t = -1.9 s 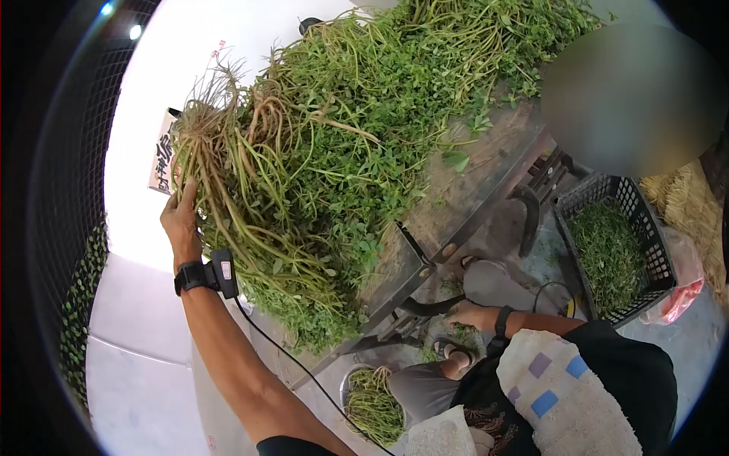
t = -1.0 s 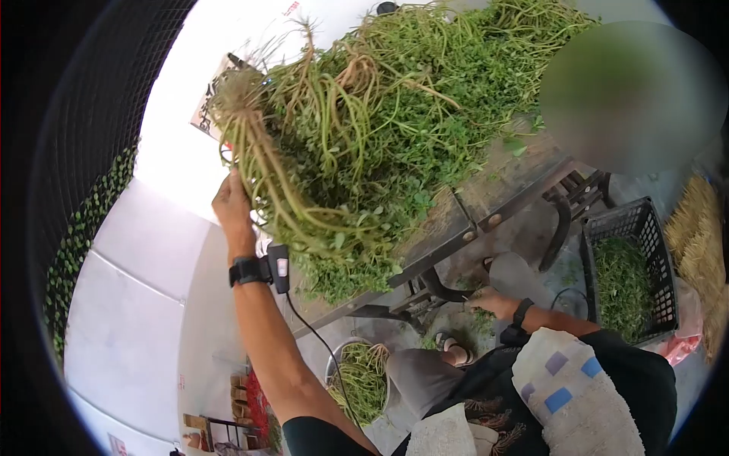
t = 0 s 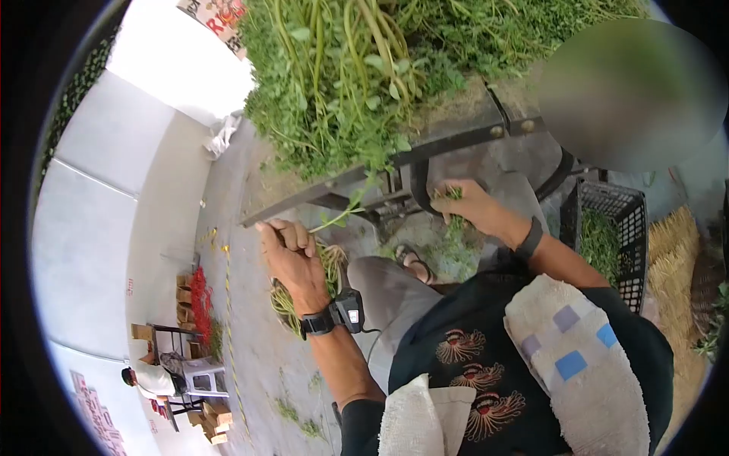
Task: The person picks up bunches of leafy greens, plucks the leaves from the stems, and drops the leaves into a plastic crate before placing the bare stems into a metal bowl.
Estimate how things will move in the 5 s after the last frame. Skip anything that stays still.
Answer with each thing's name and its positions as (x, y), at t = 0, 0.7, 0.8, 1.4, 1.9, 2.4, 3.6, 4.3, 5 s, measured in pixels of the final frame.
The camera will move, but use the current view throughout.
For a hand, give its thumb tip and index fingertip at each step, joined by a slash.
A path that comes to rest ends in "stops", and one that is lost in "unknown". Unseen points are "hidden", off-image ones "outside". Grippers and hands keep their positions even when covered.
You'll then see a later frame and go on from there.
large leafy green plant with roots: (330, 68) (330, 68) (330, 68) (330, 68) (330, 68) (330, 68) (348, 61) (353, 34) (365, 28)
small leafy sprig: (339, 217) (399, 229) (395, 219) (398, 232) (409, 217) (400, 223) hidden hidden hidden
handful of plucked green leaves: (453, 207) (435, 240) (434, 232) (449, 247) (444, 233) (440, 233) (461, 194) (464, 165) (481, 168)
left hand: (256, 223)/(281, 227) (355, 194)/(379, 199) (367, 200)/(389, 201) (333, 208)/(353, 205) (373, 215)/(392, 214) (344, 227)/(366, 222) (389, 143)/(398, 149) (394, 111)/(397, 110) (423, 99)/(428, 106)
right hand: (434, 204)/(437, 203) (408, 232)/(408, 229) (413, 217)/(416, 221) (424, 237)/(420, 243) (427, 216)/(425, 221) (420, 214)/(422, 214) (439, 161)/(435, 168) (429, 128)/(426, 134) (453, 130)/(449, 138)

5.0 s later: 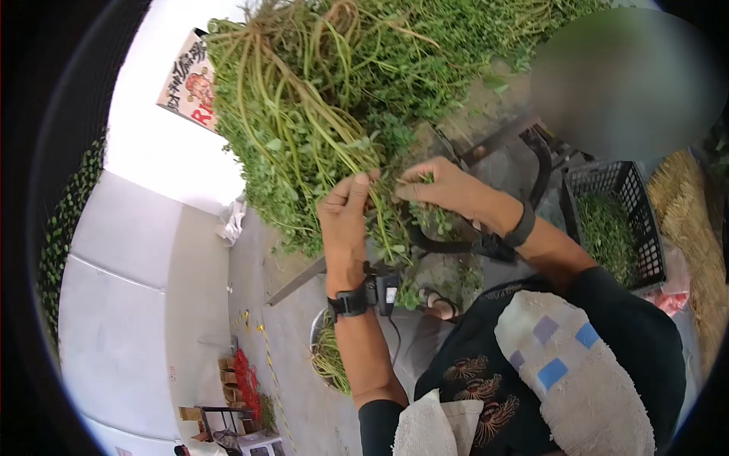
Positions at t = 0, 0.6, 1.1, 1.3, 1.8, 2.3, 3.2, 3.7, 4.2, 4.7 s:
handful of plucked green leaves: (433, 213) (442, 221) (431, 225) (432, 226) (446, 177) (423, 200) (415, 218) (440, 211) (450, 246) (450, 191)
left hand: (365, 176)/(374, 178) (377, 168)/(384, 166) (386, 177)/(386, 164) (390, 179)/(387, 167) (362, 175)/(374, 179) (356, 184)/(376, 194) (362, 184)/(372, 190) (368, 177)/(380, 178) (373, 183)/(388, 184) (350, 198)/(370, 199)
right hand: (396, 192)/(401, 197) (411, 203)/(404, 195) (406, 199)/(404, 193) (405, 199)/(406, 201) (429, 153)/(426, 162) (397, 192)/(391, 186) (385, 199)/(382, 198) (419, 182)/(409, 185) (417, 224)/(409, 226) (440, 164)/(438, 179)

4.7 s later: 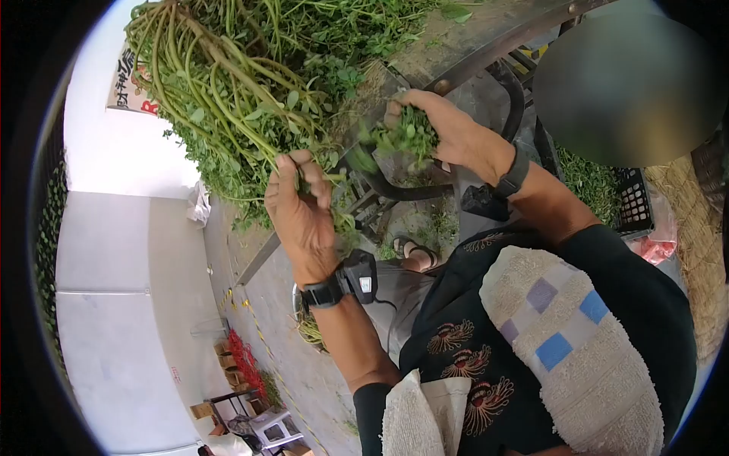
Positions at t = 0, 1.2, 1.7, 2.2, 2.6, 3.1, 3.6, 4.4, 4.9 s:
large leafy green plant with roots: (230, 97) (218, 95) (223, 84) (215, 115) (207, 137) (224, 155) (227, 161) (215, 192) (260, 168)
handful of plucked green leaves: (408, 135) (492, 84) (576, 158) hidden hidden hidden hidden hidden hidden
left hand: (282, 161)/(309, 158) (266, 181)/(285, 183) (290, 100)/(281, 112) (212, 162)/(227, 162) (184, 183)/(208, 181) (184, 212)/(209, 207) (224, 221)/(236, 210) (182, 258)/(199, 242) (273, 199)/(285, 194)
right hand: (393, 104)/(392, 121) (498, 50)/(492, 54) (570, 133)/(579, 116) (481, 105)/(477, 97) (298, 138)/(267, 129) (345, 132)/(323, 118) (353, 108)/(327, 98) (347, 168)/(321, 173) (373, 199)/(367, 193)

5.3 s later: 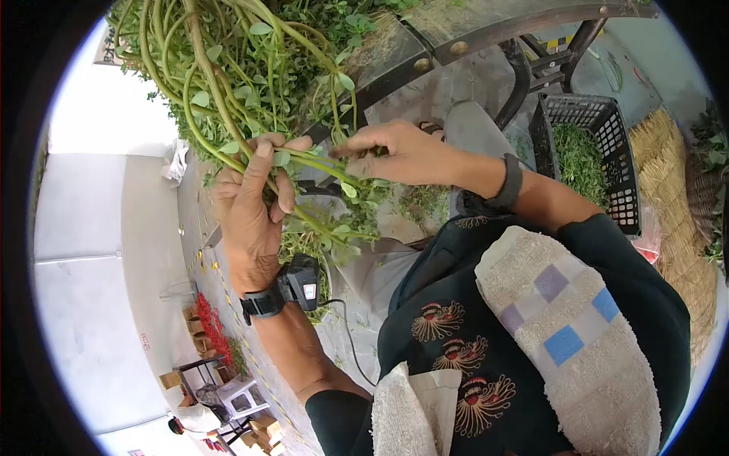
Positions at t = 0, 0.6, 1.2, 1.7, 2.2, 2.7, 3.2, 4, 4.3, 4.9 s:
large leafy green plant with roots: (245, 105) (247, 110) (252, 98) (242, 101) (246, 97) (246, 99) (263, 99) stops
handful of plucked green leaves: hidden (426, 138) (448, 208) (448, 145) (456, 195) (460, 193) (449, 197) (451, 194) (443, 155) (437, 208)
left hand: (262, 144)/(278, 140) (298, 153)/(307, 151) (303, 136)/(313, 135) (284, 154)/(295, 152) (281, 149)/(295, 142) (286, 144)/(298, 138) (315, 138)/(323, 133) (307, 145)/(315, 137) (305, 147)/(315, 134) (307, 131)/(322, 106)
right hand: (353, 167)/(344, 158) (392, 92)/(385, 103) (390, 189)/(386, 180) (439, 120)/(434, 119) (417, 181)/(403, 178) (429, 173)/(420, 185) (417, 175)/(427, 175) (416, 173)/(406, 184) (442, 112)/(435, 120) (413, 183)/(399, 169)

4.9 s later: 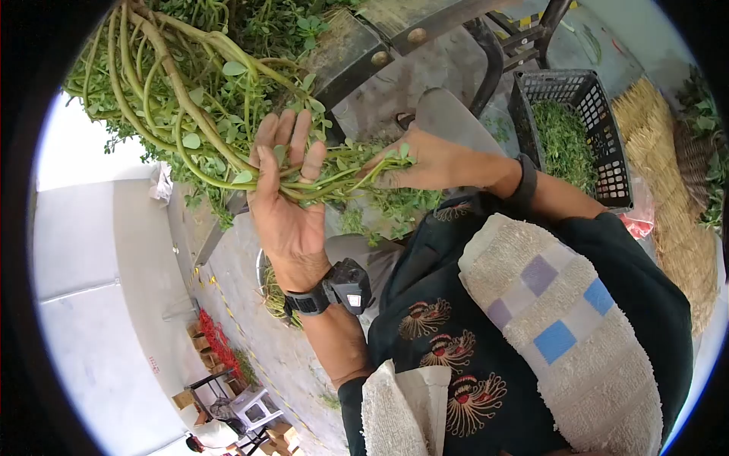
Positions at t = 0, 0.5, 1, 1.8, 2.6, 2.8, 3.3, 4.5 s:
large leafy green plant with roots: (211, 123) (206, 118) (203, 121) (195, 122) (190, 125) (194, 124) (196, 124) (193, 134)
handful of plucked green leaves: (408, 205) (406, 182) (407, 187) (426, 188) (414, 157) (440, 153) (438, 190) (433, 201)
left hand: (260, 147)/(275, 118) (267, 140)/(291, 113) (252, 150)/(273, 124) (240, 159)/(259, 138) (231, 182)/(251, 159) (225, 189)/(248, 163) (225, 192)/(250, 169) (219, 198)/(244, 174)
right hand: (379, 183)/(364, 170) (377, 139)/(376, 145) (396, 168)/(388, 156) (393, 156)/(396, 157) (404, 129)/(404, 132) (421, 123)/(412, 127) (395, 178)/(388, 175) (402, 190)/(394, 181)

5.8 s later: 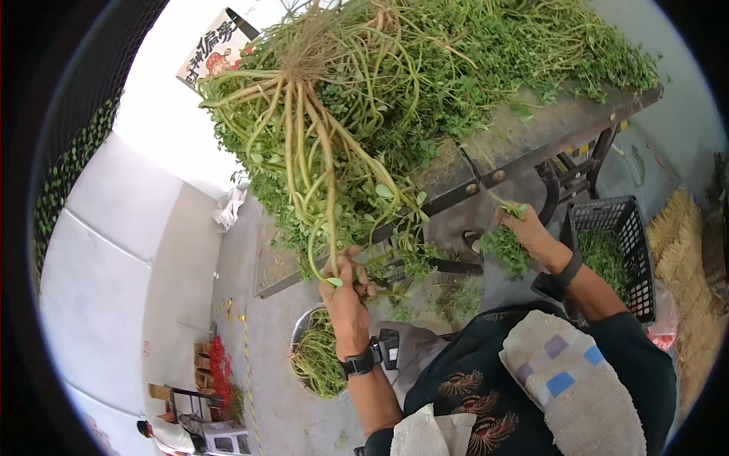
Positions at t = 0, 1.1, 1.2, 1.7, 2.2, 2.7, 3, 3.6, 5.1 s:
large leafy green plant with roots: (317, 165) (314, 184) (308, 189) (286, 246) (299, 249) (297, 264) (279, 273) (253, 216) hidden
left hand: (348, 258)/(357, 250) (277, 151)/(225, 139) (266, 164)/(219, 148) (202, 265)/(191, 258) (229, 279)/(237, 274) (226, 289)/(223, 284) (199, 281)/(181, 278) unknown
right hand: (500, 219)/(494, 221) (539, 175)/(531, 139) (454, 158)/(425, 132) (326, 92)/(280, 103) (300, 68)/(279, 62) (303, 89)/(276, 71) (306, 245)/(246, 194) (250, 259)/(153, 211) (413, 61)/(403, 28)

